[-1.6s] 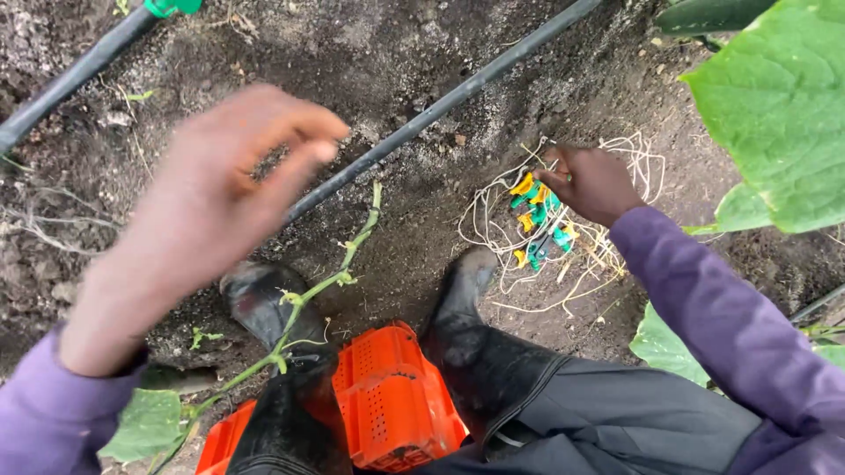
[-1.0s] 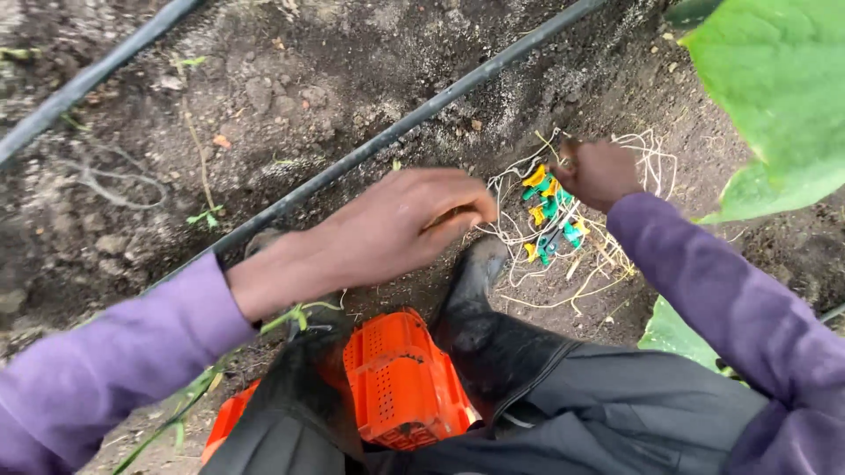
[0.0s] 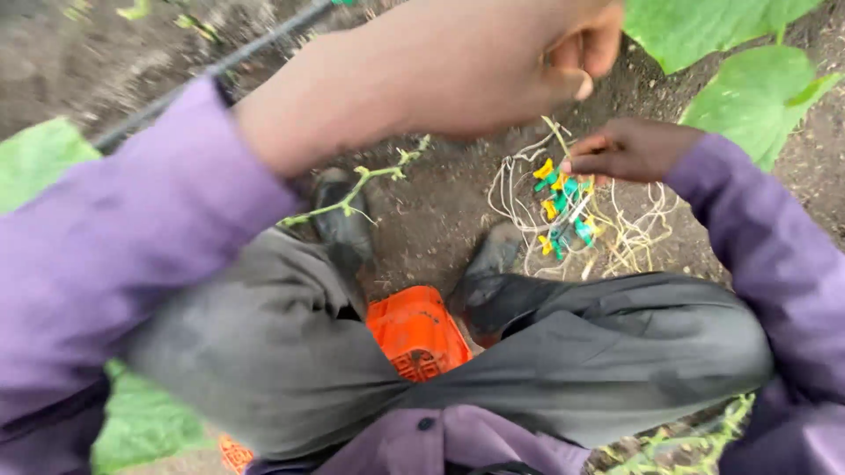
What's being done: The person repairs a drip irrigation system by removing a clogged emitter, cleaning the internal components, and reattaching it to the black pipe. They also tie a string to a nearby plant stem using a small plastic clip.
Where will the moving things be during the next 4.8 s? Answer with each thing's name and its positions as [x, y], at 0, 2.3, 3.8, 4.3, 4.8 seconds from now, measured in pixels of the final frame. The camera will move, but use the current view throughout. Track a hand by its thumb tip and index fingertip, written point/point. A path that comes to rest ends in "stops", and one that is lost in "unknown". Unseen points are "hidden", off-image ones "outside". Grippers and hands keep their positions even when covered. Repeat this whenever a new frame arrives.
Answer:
length of pale yellow twine: [618, 227] [513, 67] [354, 194] [418, 211] [434, 192]
right hand: [564, 169]/[604, 175] [772, 208]/[772, 214] [503, 149]/[491, 152] [483, 156]/[505, 173] [495, 141]/[504, 151]

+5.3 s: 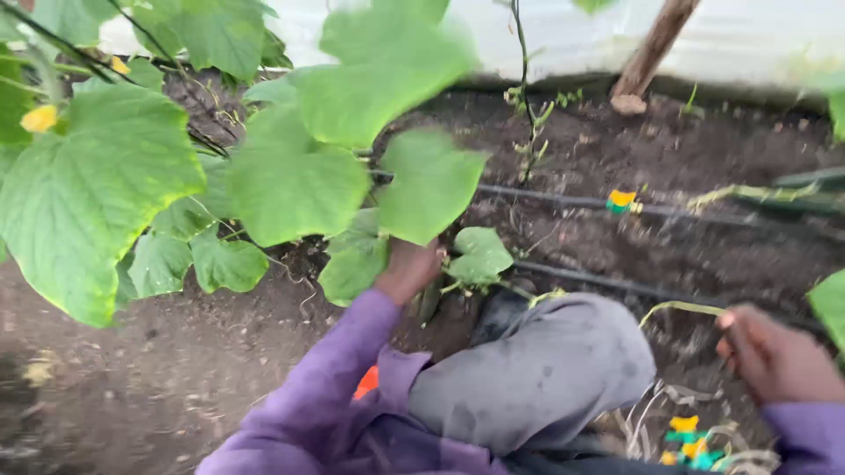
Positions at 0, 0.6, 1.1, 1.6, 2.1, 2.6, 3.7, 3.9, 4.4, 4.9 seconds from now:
length of pale yellow twine: [656, 309] [778, 314] [693, 297] [719, 279] [678, 248] [733, 252] [818, 258] [686, 258] [643, 263] [652, 271]
left hand: [468, 248]/[446, 225] [736, 353]/[791, 280] [676, 287]/[672, 284] [701, 278]/[687, 278] [651, 238]/[653, 252] [715, 250]/[703, 264] [822, 244]/[809, 256] [812, 239]/[813, 255] [779, 254]/[786, 269] [766, 275]/[773, 278]
right hand: [724, 325]/[721, 341] [789, 329]/[754, 338] [770, 411]/[780, 414] outside [626, 465]/[618, 439] [763, 281]/[793, 270] [834, 278]/outside [805, 271]/[823, 308] [796, 267]/[793, 303] [788, 265]/[787, 298]

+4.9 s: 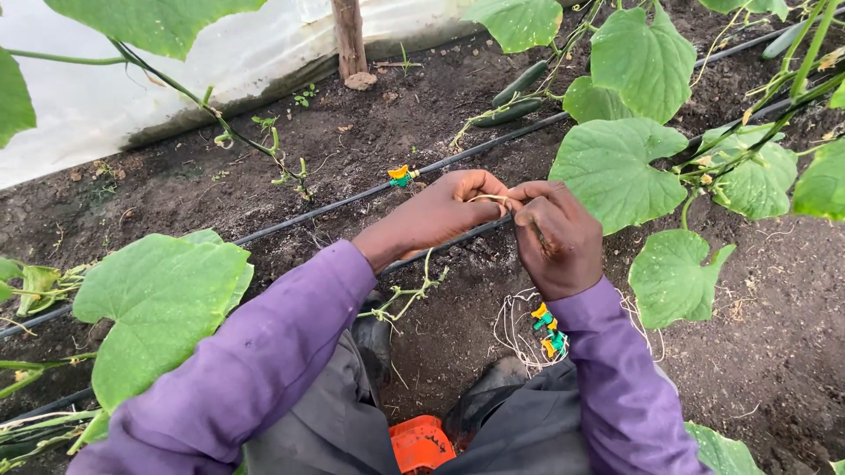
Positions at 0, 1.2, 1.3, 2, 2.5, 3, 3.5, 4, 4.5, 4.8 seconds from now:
length of pale yellow twine: [428, 259] [499, 186] [502, 185] [452, 262] [458, 249] [460, 245] [457, 243] [449, 252] [453, 252] [449, 257]
left hand: [505, 209]/[513, 204] [525, 195]/[529, 193] [529, 196]/[534, 191] [526, 183]/[527, 188] [515, 199]/[524, 197] [524, 198]/[527, 193] [528, 193]/[529, 189] [528, 201]/[507, 197] [520, 198]/[521, 196] [522, 200]/[519, 198]
right hand: [511, 198]/[524, 228] [530, 195]/[564, 203] [531, 195]/[563, 202] [528, 197]/[573, 197] [531, 199]/[574, 215] [530, 195]/[558, 220] [545, 188]/[564, 219] [543, 190]/[562, 223] [538, 195]/[547, 219] [540, 199]/[544, 219]

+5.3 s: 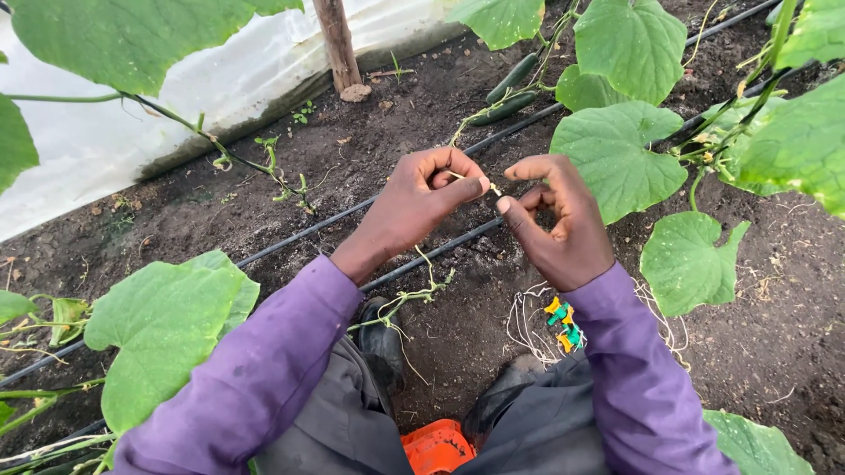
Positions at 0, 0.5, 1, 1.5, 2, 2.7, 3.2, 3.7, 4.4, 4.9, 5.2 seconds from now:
length of pale yellow twine: [424, 256] [417, 259] [468, 219] [468, 208] [487, 187] [457, 202] [419, 199] [391, 237] [396, 237] [415, 254] [427, 242]
left hand: [484, 189]/[482, 191] [484, 181]/[485, 179] [475, 169]/[469, 179] [467, 168]/[464, 169] [462, 149]/[444, 157] [435, 113]/[447, 129] [345, 139]/[342, 154] [431, 173]/[436, 180] [448, 170]/[453, 156] [496, 195]/[497, 193] [489, 189]/[489, 187]
right hand: [507, 198]/[517, 181] [485, 203]/[479, 208] [473, 223]/[474, 242] [484, 217]/[484, 242] [546, 189]/[532, 204] [453, 224]/[449, 211] [567, 224]/[560, 239] [493, 226]/[489, 229] [515, 188]/[509, 184] [507, 192]/[500, 193] [515, 188]/[514, 175]

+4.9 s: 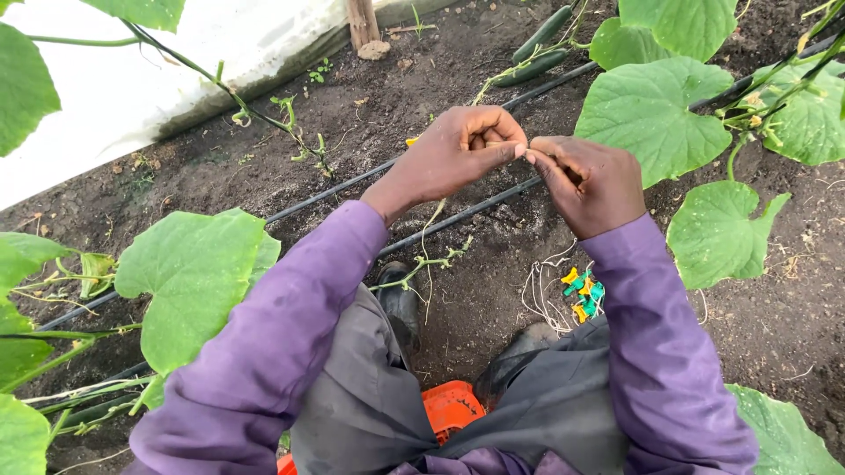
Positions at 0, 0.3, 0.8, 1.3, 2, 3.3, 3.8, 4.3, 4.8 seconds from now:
length of pale yellow twine: [437, 211] [450, 198] [459, 199] [449, 198] [486, 197] [452, 223] [460, 220] [464, 209] [470, 211]
left hand: [525, 150]/[525, 149] [518, 144]/[517, 141] [524, 150]/[525, 149] [522, 138]/[527, 143] [519, 142]/[530, 150] [524, 144]/[524, 141] [531, 140]/[529, 138] [532, 143]/[543, 140] [533, 130]/[523, 137]
right hand: [535, 149]/[528, 149] [544, 144]/[544, 131] [536, 142]/[542, 157] [564, 131]/[584, 155] [535, 136]/[554, 166] [537, 144]/[579, 141] [541, 148]/[567, 139] [537, 156]/[560, 146] [544, 140]/[590, 135]

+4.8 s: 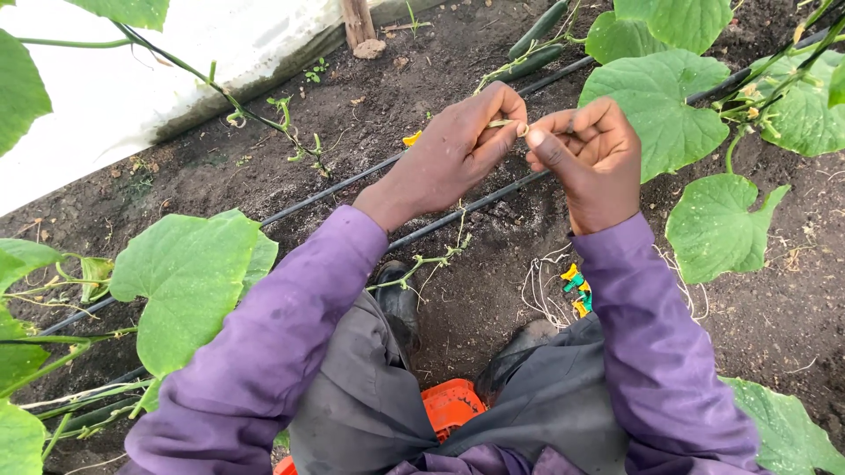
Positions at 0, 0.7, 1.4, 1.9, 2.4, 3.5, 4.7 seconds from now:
length of pale yellow twine: [462, 208] [506, 198] [503, 190] [500, 187] [481, 183] [488, 189] [495, 181]
left hand: [522, 126]/[512, 132] [518, 133]/[534, 132] [526, 136]/[530, 133] [526, 136]/[528, 130] [534, 134]/[498, 137] [522, 142]/[525, 138] [510, 118]/[513, 109]
right hand: [535, 136]/[581, 130] [536, 134]/[578, 135] [542, 132]/[564, 166] [550, 128]/[573, 170] [546, 132]/[578, 166] [534, 133]/[553, 179] [522, 138]/[503, 159]

